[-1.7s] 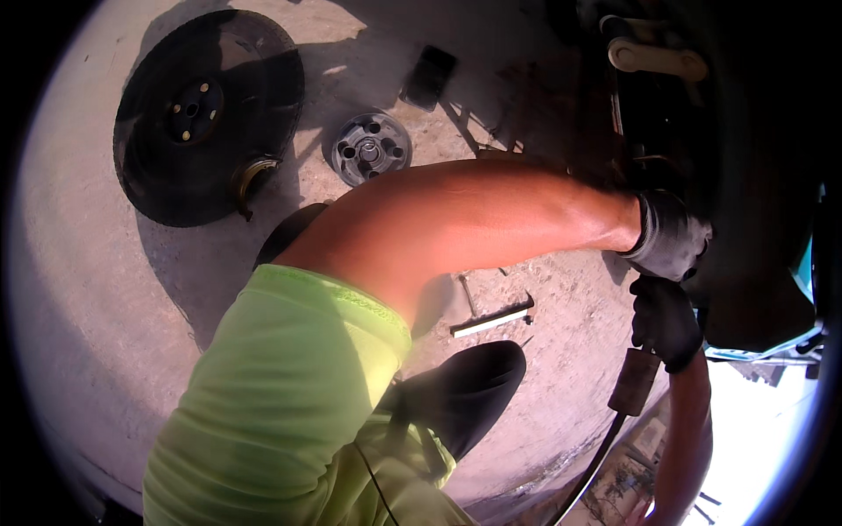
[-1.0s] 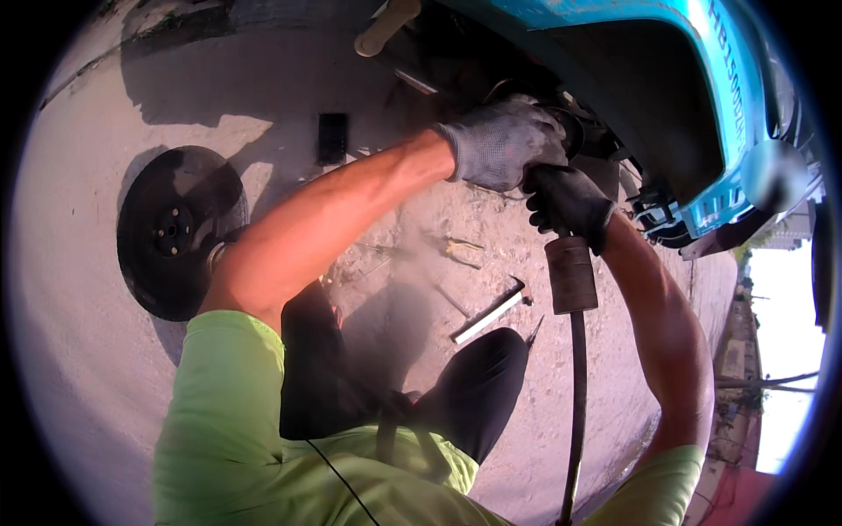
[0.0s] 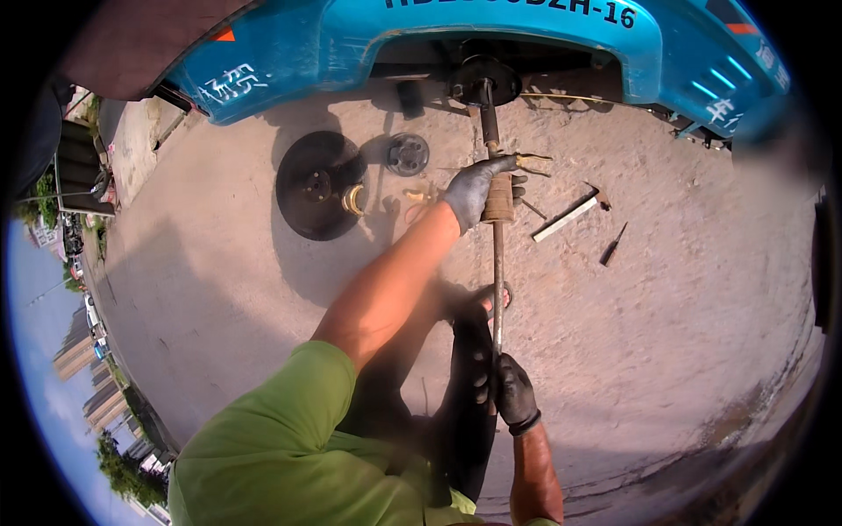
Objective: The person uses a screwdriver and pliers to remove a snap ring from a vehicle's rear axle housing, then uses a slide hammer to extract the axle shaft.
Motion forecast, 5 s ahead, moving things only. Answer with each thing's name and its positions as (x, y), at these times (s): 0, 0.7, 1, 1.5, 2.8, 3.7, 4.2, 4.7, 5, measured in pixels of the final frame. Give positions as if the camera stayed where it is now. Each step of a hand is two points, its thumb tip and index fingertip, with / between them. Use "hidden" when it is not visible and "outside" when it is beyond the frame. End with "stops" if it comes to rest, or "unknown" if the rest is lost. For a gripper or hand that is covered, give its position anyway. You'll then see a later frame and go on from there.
slide hammer with cylindrical weight: (497, 256) (495, 253) (489, 258) (491, 269) (478, 264) (490, 272) stops
left hand: (507, 158)/(515, 169) (516, 169)/(518, 178) (499, 134)/(506, 151) (502, 298)/(510, 301) (498, 157)/(503, 167) (504, 220)/(509, 230) (506, 179)/(506, 193) (501, 317)/(508, 316) (507, 190)/(508, 205)
right hand: (508, 364)/(481, 363) (512, 372)/(486, 370) (509, 377)/(498, 361) (525, 417)/(506, 411) (515, 422)/(502, 413) (527, 421)/(515, 411) (520, 419)/(510, 411) (522, 424)/(510, 416) (520, 416)/(515, 406)

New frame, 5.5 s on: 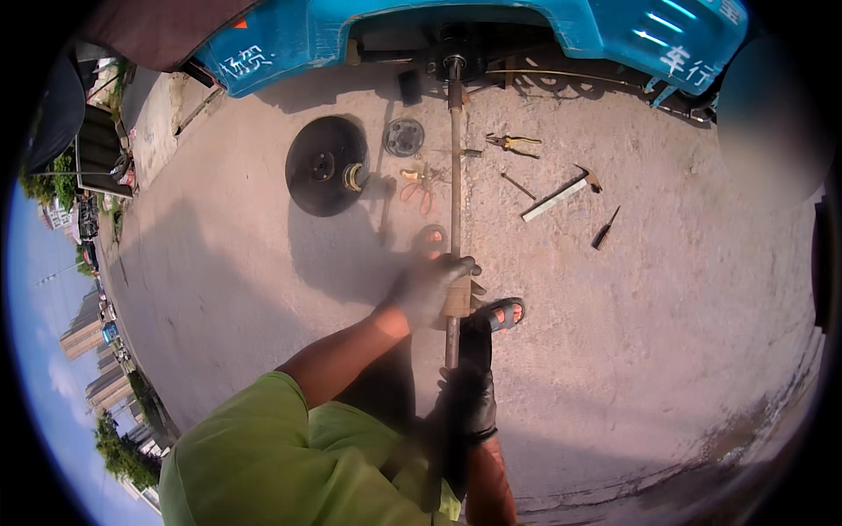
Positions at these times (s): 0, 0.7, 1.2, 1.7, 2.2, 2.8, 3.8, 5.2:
slide hammer with cylindrical weight: (455, 221) (453, 262) (460, 255) (488, 306) (511, 337) (527, 354) (528, 311) (513, 233)
splined axle shaft with bearing: (455, 67) (457, 89) (445, 89) (454, 116) (477, 147) (481, 171) (415, 179) (414, 123)
left hand: (463, 259)/(472, 265) (467, 302)/(473, 307) (474, 303)/(476, 299) (500, 353)/(495, 350) (457, 296)/(463, 281) (501, 260)/(514, 245) (506, 288)/(496, 249) (422, 154)/(470, 164)
right hand: (488, 371)/(467, 360) (487, 378)/(457, 358) (490, 303)/(479, 286) (471, 255)/(471, 268) (499, 320)/(496, 330) (514, 341)/(511, 346) (517, 310)/(515, 307) (495, 227)/(504, 243)

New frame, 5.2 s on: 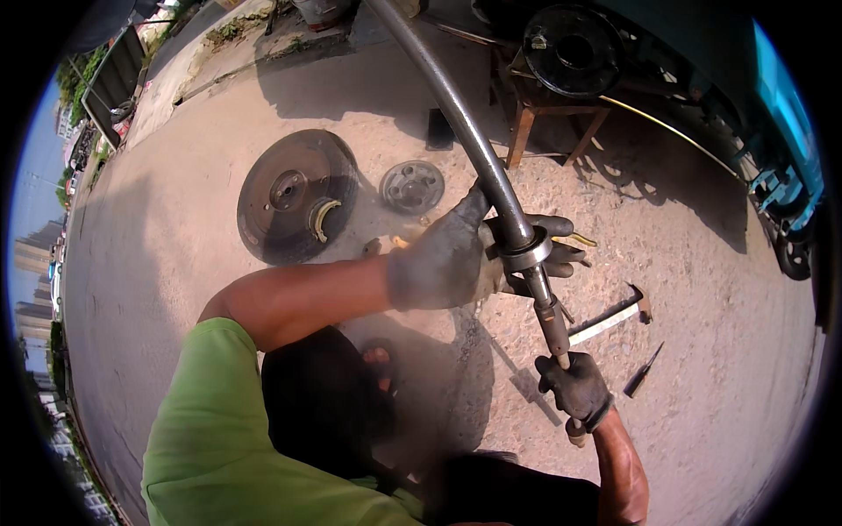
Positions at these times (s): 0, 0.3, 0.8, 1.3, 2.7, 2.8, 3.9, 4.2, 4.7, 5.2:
slide hammer with cylindrical weight: (567, 373) (559, 348) (587, 366) (609, 369) (611, 395) (611, 395) (600, 384) (593, 377) (585, 365) (559, 361)
splined axle shaft with bearing: (467, 131) (421, 83) (455, 154) (491, 176) (513, 264) (514, 263) (442, 259) (454, 255) (447, 243) (417, 270)
left hand: (486, 173)/(565, 231) (462, 186)/(522, 193) (412, 185)/(446, 155) (369, 137)/(418, 112) (379, 262)/(387, 236) (380, 262)/(386, 237) (322, 174)/(390, 150) (340, 155)/(393, 140) (348, 166)/(399, 153) (361, 220)/(377, 219)
right hand: (540, 360)/(544, 387) (535, 342)/(539, 365) (563, 351)/(565, 366) (591, 356)/(598, 365) (587, 380)/(597, 373) (588, 381)/(598, 374) (573, 374)/(580, 363) (569, 367)/(572, 362) (557, 355)/(563, 353) (524, 353)/(533, 349)

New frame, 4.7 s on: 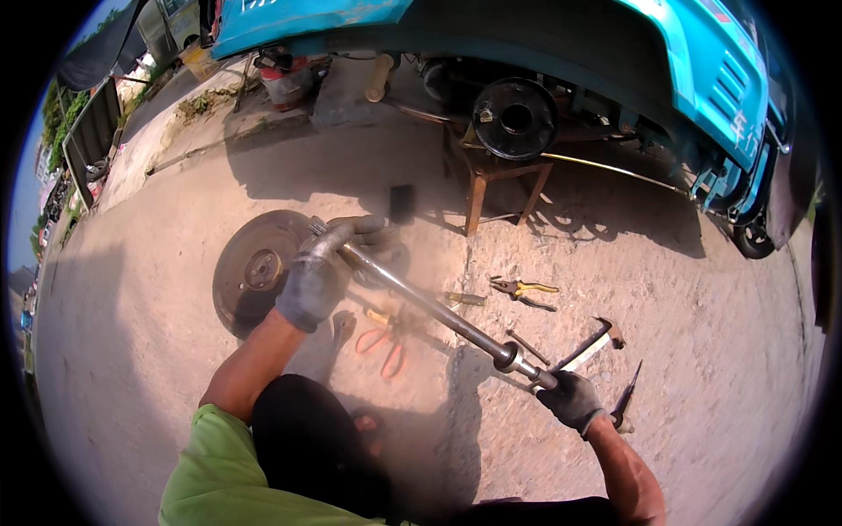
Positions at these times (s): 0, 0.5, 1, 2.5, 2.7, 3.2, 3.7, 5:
slide hammer with cylindrical weight: (570, 394) (542, 400) (506, 401) (478, 413) stops
splined axle shaft with bearing: (424, 302) (381, 330) (345, 344) (332, 342) (323, 339) (333, 349) (337, 352) (358, 359)
left hand: (336, 233)/(376, 222) (337, 294)/(352, 292) (306, 319)/(325, 317) (482, 226)/(480, 158) (505, 167)/(501, 114) (511, 159)/(501, 132) (518, 193)/(531, 183) (490, 328)/(487, 330)
right hand: (541, 392)/(547, 389) (509, 400)/(516, 395) (489, 408)/(489, 408) (407, 387)/(407, 381) (405, 383)/(405, 379) (410, 390)/(401, 382) (410, 382)/(403, 369) (518, 376)/(520, 383)

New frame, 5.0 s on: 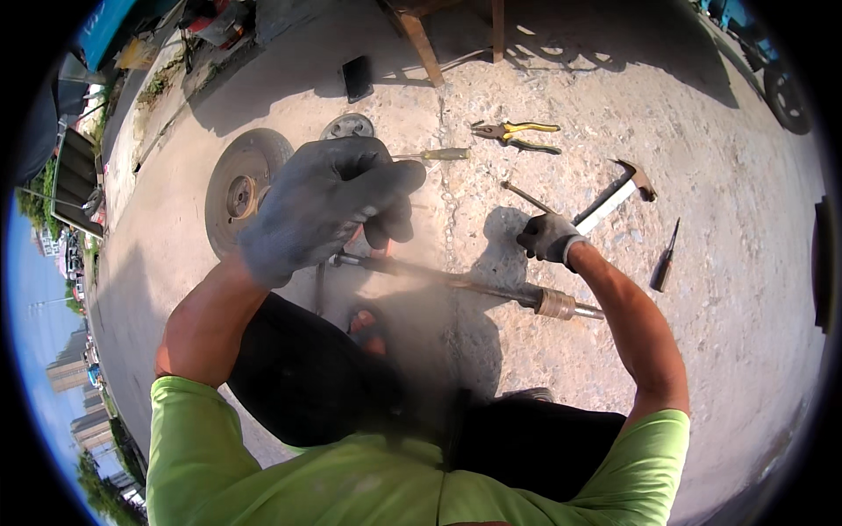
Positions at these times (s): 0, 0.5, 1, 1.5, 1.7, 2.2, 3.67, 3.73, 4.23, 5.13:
left hand: (401, 182)/(409, 186) (417, 189)/(420, 150) (396, 200)/(422, 154) (412, 200)/(426, 169) (417, 203)/(423, 174) (414, 201)/(416, 174) outside outside outside (540, 64)/(563, 72)
right hand: (523, 241)/(529, 249) (515, 236)/(520, 239) (513, 230)/(519, 236) (520, 214)/(524, 213) unknown

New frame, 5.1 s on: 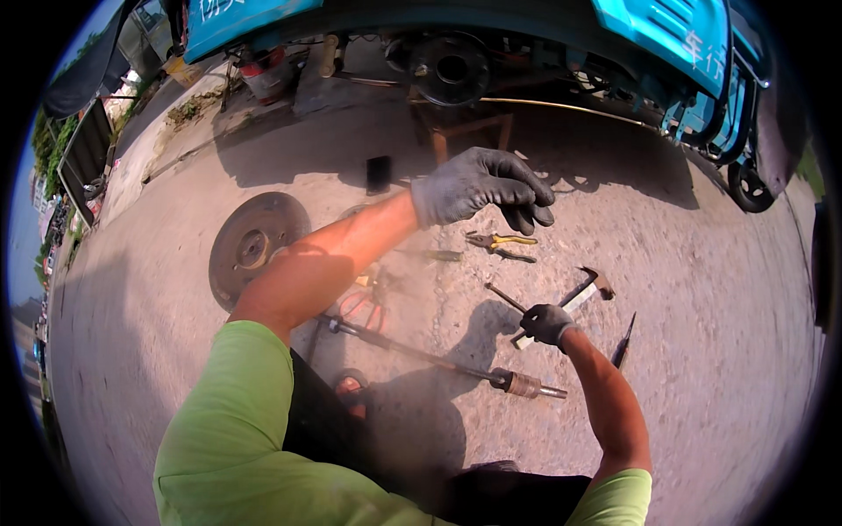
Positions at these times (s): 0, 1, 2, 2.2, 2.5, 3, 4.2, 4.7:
left hand: (531, 193)/(543, 197) (508, 268)/(492, 261) (482, 299)/(491, 284) (477, 303)/(487, 287) (444, 274)/(451, 258) (365, 310)/(374, 306) (332, 332)/(340, 337) (307, 325)/(314, 319)
right hand: (522, 324)/(525, 323) (531, 332)/(535, 335) (534, 328)/(537, 332) (533, 333)/(532, 333) (533, 337)/(532, 337) (537, 341)/(539, 345) (533, 342)/(532, 346) (526, 342)/(526, 345)

